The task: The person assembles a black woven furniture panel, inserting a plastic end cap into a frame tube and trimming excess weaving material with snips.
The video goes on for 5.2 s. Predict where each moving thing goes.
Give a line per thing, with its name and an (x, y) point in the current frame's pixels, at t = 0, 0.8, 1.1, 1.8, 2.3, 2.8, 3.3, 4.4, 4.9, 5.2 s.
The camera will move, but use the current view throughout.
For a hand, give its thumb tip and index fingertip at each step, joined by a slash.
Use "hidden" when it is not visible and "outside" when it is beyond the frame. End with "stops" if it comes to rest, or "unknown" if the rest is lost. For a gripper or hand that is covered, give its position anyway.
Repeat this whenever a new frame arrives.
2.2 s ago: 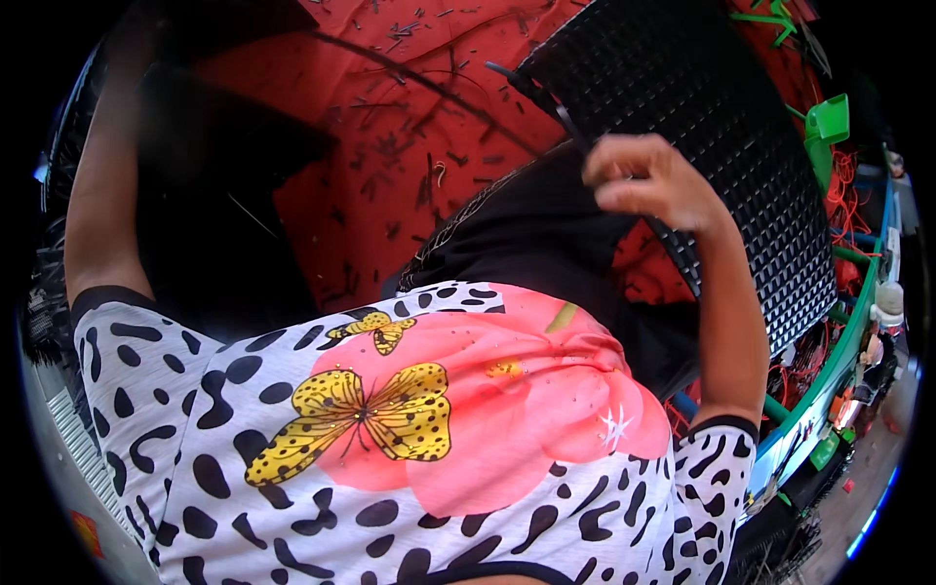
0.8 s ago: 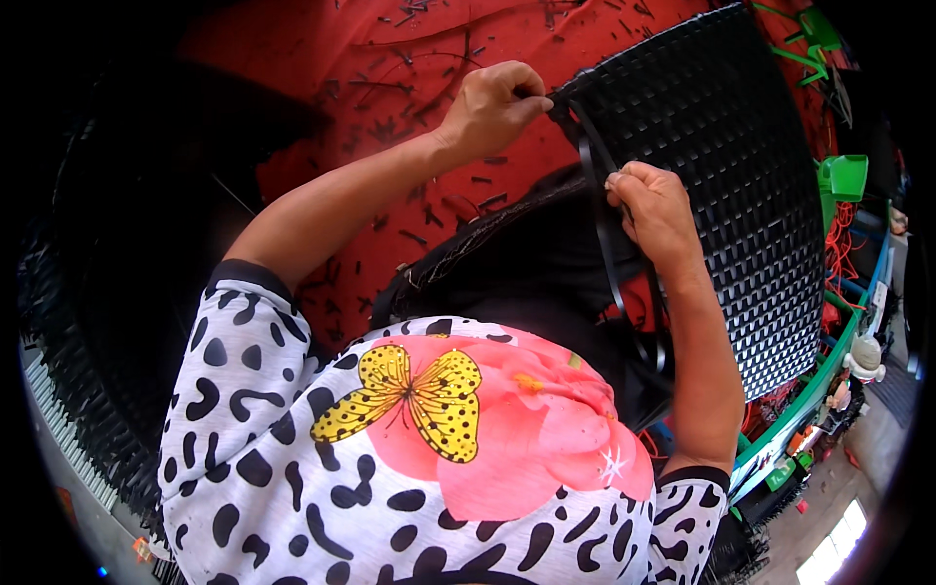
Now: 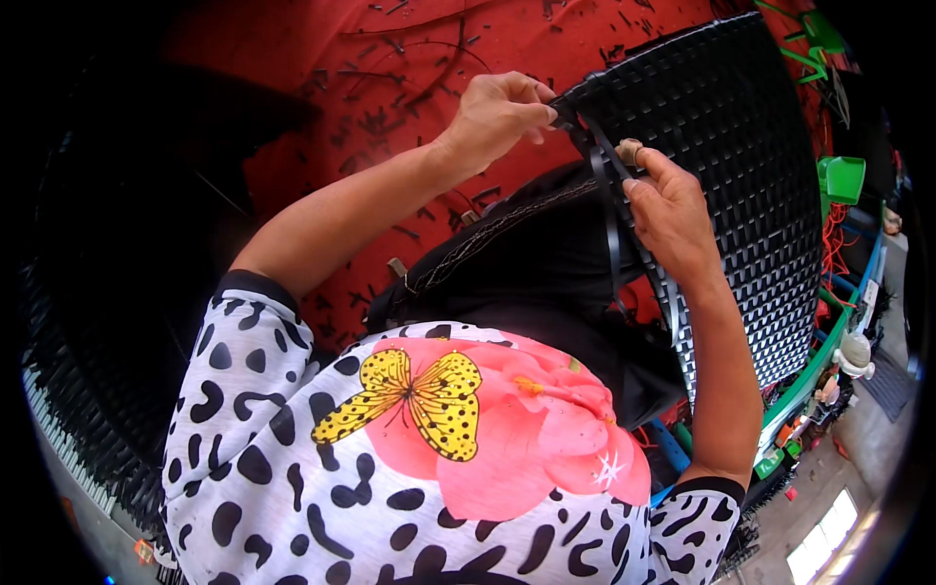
black woven furniture panel: (709, 183) (720, 178) (721, 184) (730, 191) (732, 197) (736, 199) (737, 200) (741, 202) stops
black plastic weaving strip: (610, 234) (608, 236) (615, 241) (616, 246) (626, 247) (629, 244) (612, 236) (614, 237) (620, 239) (624, 239)
left hand: (551, 108)/(547, 111) (556, 112)/(546, 119) (559, 112)/(548, 121) (570, 118)/(562, 119) (572, 123)/(567, 119) (573, 125)/(566, 124) (577, 129)/(568, 125) (580, 127)/(572, 123) (581, 127)/(576, 121) (585, 126)/(579, 121)
right hand: (634, 177)/(618, 159) (632, 168)/(605, 150) (649, 166)/(625, 148) (638, 174)/(621, 166) (651, 179)/(645, 158) (643, 175)/(644, 159) (630, 172)/(632, 157) (637, 157)/(630, 145) (643, 160)/(640, 154) (645, 163)/(647, 163)

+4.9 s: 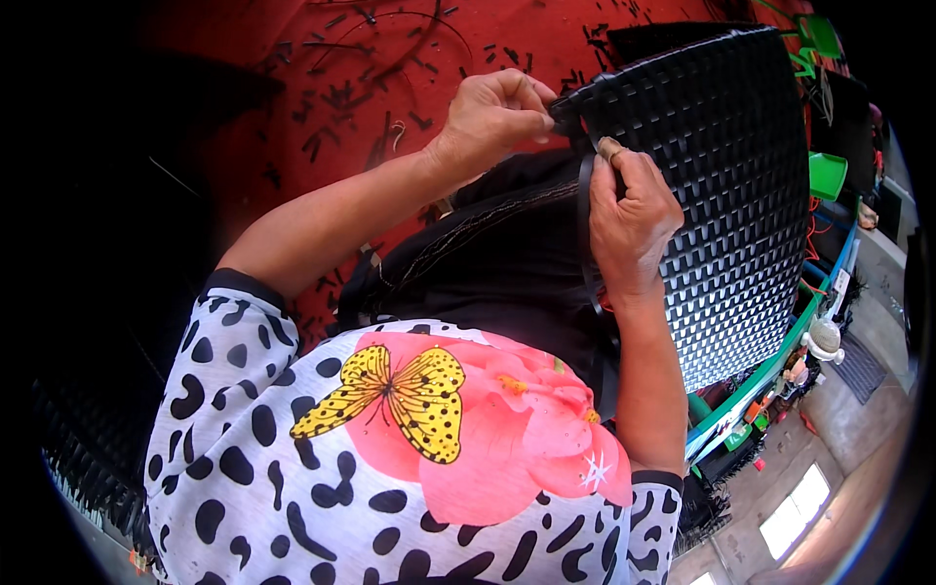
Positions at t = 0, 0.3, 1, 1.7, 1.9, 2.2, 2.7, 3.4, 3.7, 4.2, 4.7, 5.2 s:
black woven furniture panel: (705, 193) (707, 193) (713, 193) (717, 194) (718, 193) (714, 199) (696, 197) (690, 193) (688, 196) (686, 222) stops
black plastic weaving strip: (584, 227) (587, 226) (584, 229) (595, 222) (602, 219) (600, 198) (550, 189) (540, 186) (541, 185) (541, 117) (556, 259) (541, 237)
left hand: (546, 119)/(542, 113) (550, 118)/(545, 113) (559, 104)/(550, 103) (559, 79)/(573, 83) (562, 80)/(579, 87) (563, 97)/(580, 103) (534, 88)/(539, 82) (518, 87)/(524, 76) (521, 97)/(533, 84) (495, 102)/(502, 94) (558, 347)/(555, 342) (551, 266)/(538, 278)
right hand: (607, 152)/(605, 146) (610, 154)/(611, 154) (601, 148)/(605, 146) (623, 140)/(619, 132) (619, 139)/(616, 135) (623, 165)/(624, 157) (621, 270)/(626, 263) (623, 295)/(628, 288) (623, 299)/(627, 290) (634, 308)/(639, 296) (643, 302)/(659, 296) (611, 504)/(610, 506)

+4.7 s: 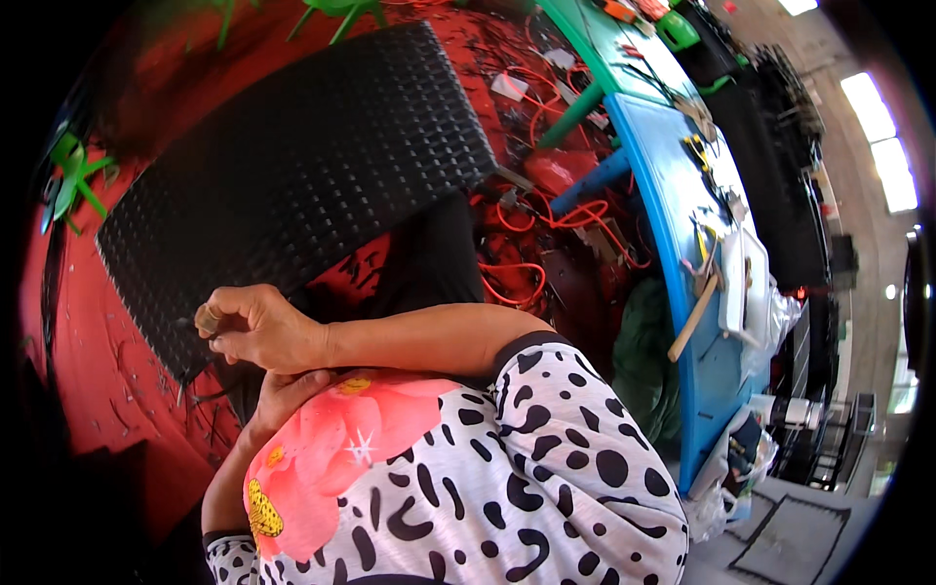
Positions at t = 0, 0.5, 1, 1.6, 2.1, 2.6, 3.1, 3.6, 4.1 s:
black woven furniture panel: (292, 175) (292, 175) (292, 175) (277, 223) (345, 103) (355, 88) (356, 50) (347, 40) (255, 192)
black plastic weaving strip: (212, 395) (255, 358) (247, 400) (243, 394) (229, 277) (217, 250) (247, 220) (222, 186) (229, 351)
long metal weaving tool with pink handle: hidden hidden hidden (533, 92) hidden hidden hidden (523, 131) (379, 228)
left hand: (321, 365)/(331, 359) (282, 347)/(298, 354) (265, 379)/(276, 375) (196, 390)/(202, 380) (226, 335)/(237, 313) (205, 305)/(214, 285) (161, 93)/(173, 103) (149, 38)/(158, 54) (167, 292)/(193, 292)
right hand: (213, 345)/(208, 332) (702, 220)/(707, 220) (666, 225)/(683, 211) (521, 104)/(523, 100) (554, 148)/(556, 151) (546, 167)/(542, 168) (533, 143)/(539, 147) (513, 148)/(523, 144) (378, 238)/(376, 240)

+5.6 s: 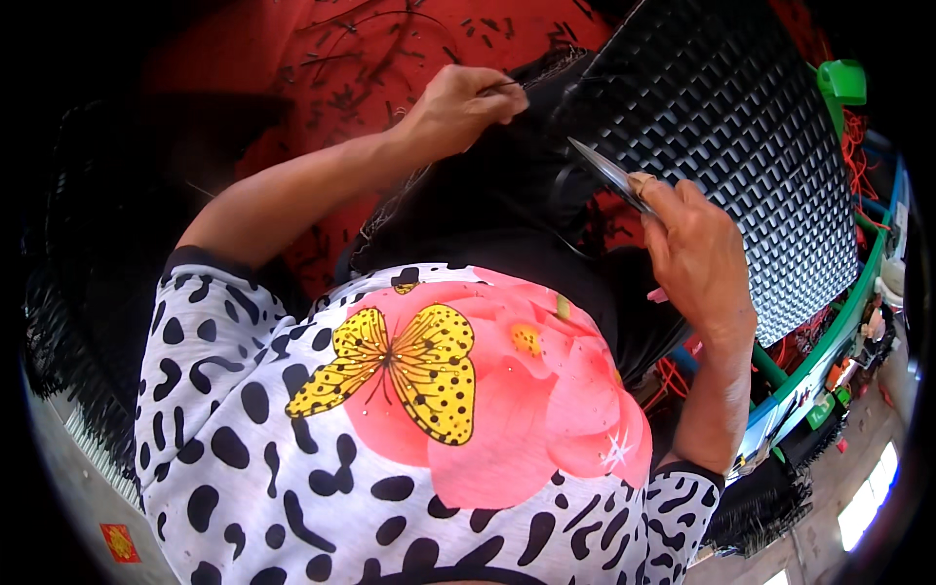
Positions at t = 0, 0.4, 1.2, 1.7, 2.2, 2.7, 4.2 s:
black woven furniture panel: (724, 161) (727, 168) (735, 168) (734, 170) (734, 170) (734, 170) (738, 181)
black plastic weaving strip: (534, 83) (576, 69) (578, 245) (595, 149) (575, 130) (581, 143) (606, 268)
long metal weaving tool with pink handle: (622, 183) (626, 186) (612, 161) (633, 182) (665, 197) (665, 197) (663, 211)
left hand: (521, 97)/(521, 99) (592, 96)/(573, 83) (587, 88)/(561, 81) (603, 167)/(597, 201) (530, 109)/(533, 103) (552, 119)/(557, 112) (582, 130)/(543, 112)
right hand: (655, 208)/(645, 178) (648, 212)/(639, 178) (637, 182)/(617, 153) (649, 142)/(624, 116) (620, 156)/(622, 148) (626, 181)/(625, 170) (662, 216)/(677, 196)

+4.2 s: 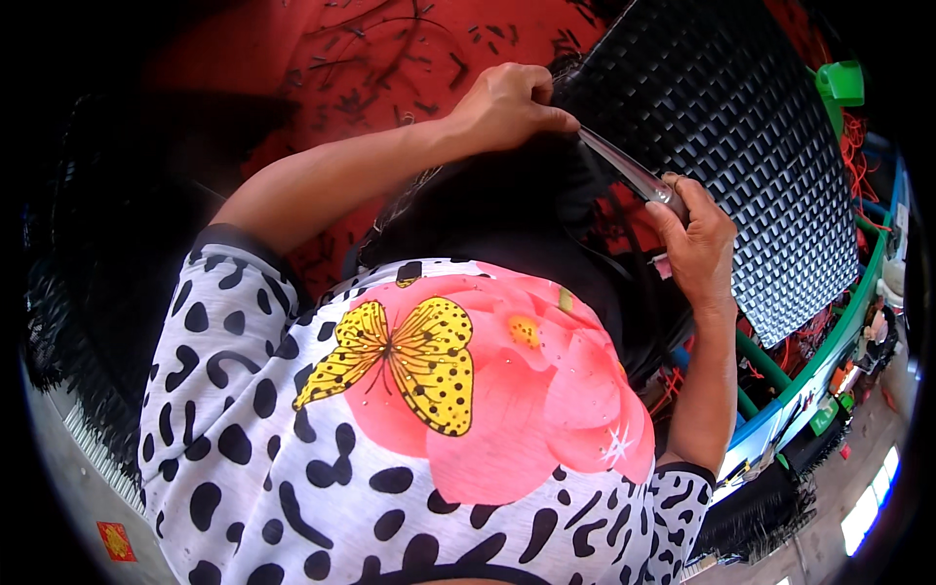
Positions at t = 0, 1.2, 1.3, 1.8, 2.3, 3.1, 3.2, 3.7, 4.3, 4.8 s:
black woven furniture panel: (724, 154) (719, 154) (718, 155) (730, 159) (730, 159) (730, 159) (730, 159) (730, 159) (730, 159) (748, 204)
black plastic weaving strip: (600, 256) (577, 151) (577, 160) (570, 139) (423, 77) (589, 127) (603, 128) (488, 94) (495, 83) hidden
long metal weaving tool with pink handle: (651, 187) (589, 137) (589, 139) (618, 110) (752, 168) (679, 126) (686, 121) (611, 83) (751, 197) (724, 383)
left hand: (571, 119)/(533, 104) (543, 121)/(540, 111) (541, 121)/(541, 113) (523, 101)/(518, 99) (262, 42)/(246, 33) (535, 109)/(528, 103) (536, 107)/(529, 101) (444, 85)/(436, 83) (476, 57)/(475, 20) (561, 97)/(549, 28)
right hand: (653, 200)/(667, 180) (599, 166)/(600, 145) (606, 158)/(599, 136) (624, 126)/(621, 107) (720, 176)/(717, 166) (627, 139)/(660, 119) (653, 129)/(684, 98) (596, 87)/(596, 63) (727, 213)/(725, 198) (713, 372)/(709, 370)

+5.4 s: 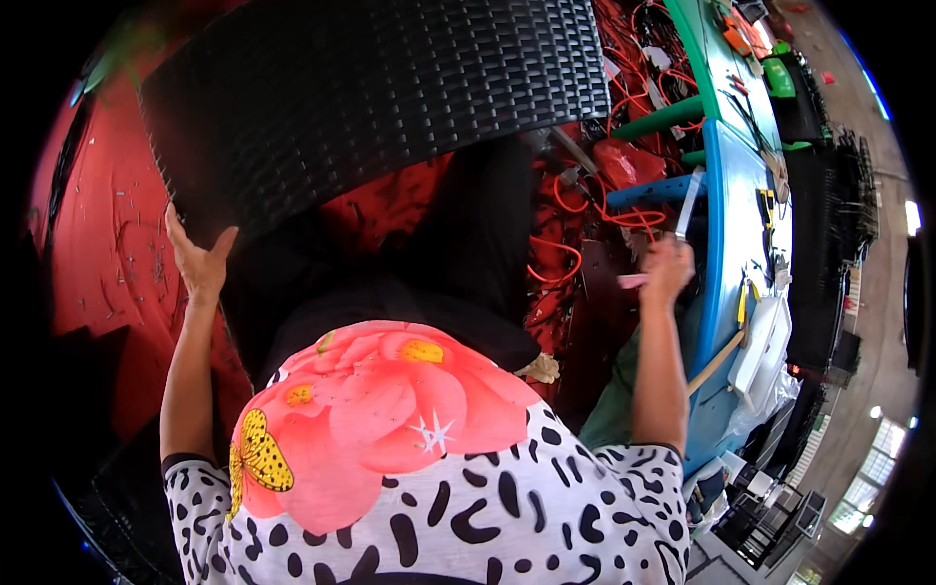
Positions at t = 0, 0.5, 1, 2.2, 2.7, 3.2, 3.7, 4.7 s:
black woven furniture panel: (373, 80) (361, 96) (350, 98) (240, 103) (223, 99) (222, 100) (213, 112) (232, 85)
long metal weaving tool with pink handle: (682, 227) (756, 286) hidden hidden hidden hidden hidden hidden
left hand: (228, 220)/(168, 201) (193, 277)/(188, 288) (185, 301)/(179, 314) (187, 243)/(189, 265) (197, 250)/(196, 266) (194, 247)/(193, 264) stops
right hand: (667, 233)/(665, 237) (746, 298)/(762, 303) (598, 77)/(611, 77) (376, 66)/(376, 29) (314, 102)/(322, 58) (318, 114)/(324, 73) (318, 113)/(322, 72) (326, 82)/(328, 46)

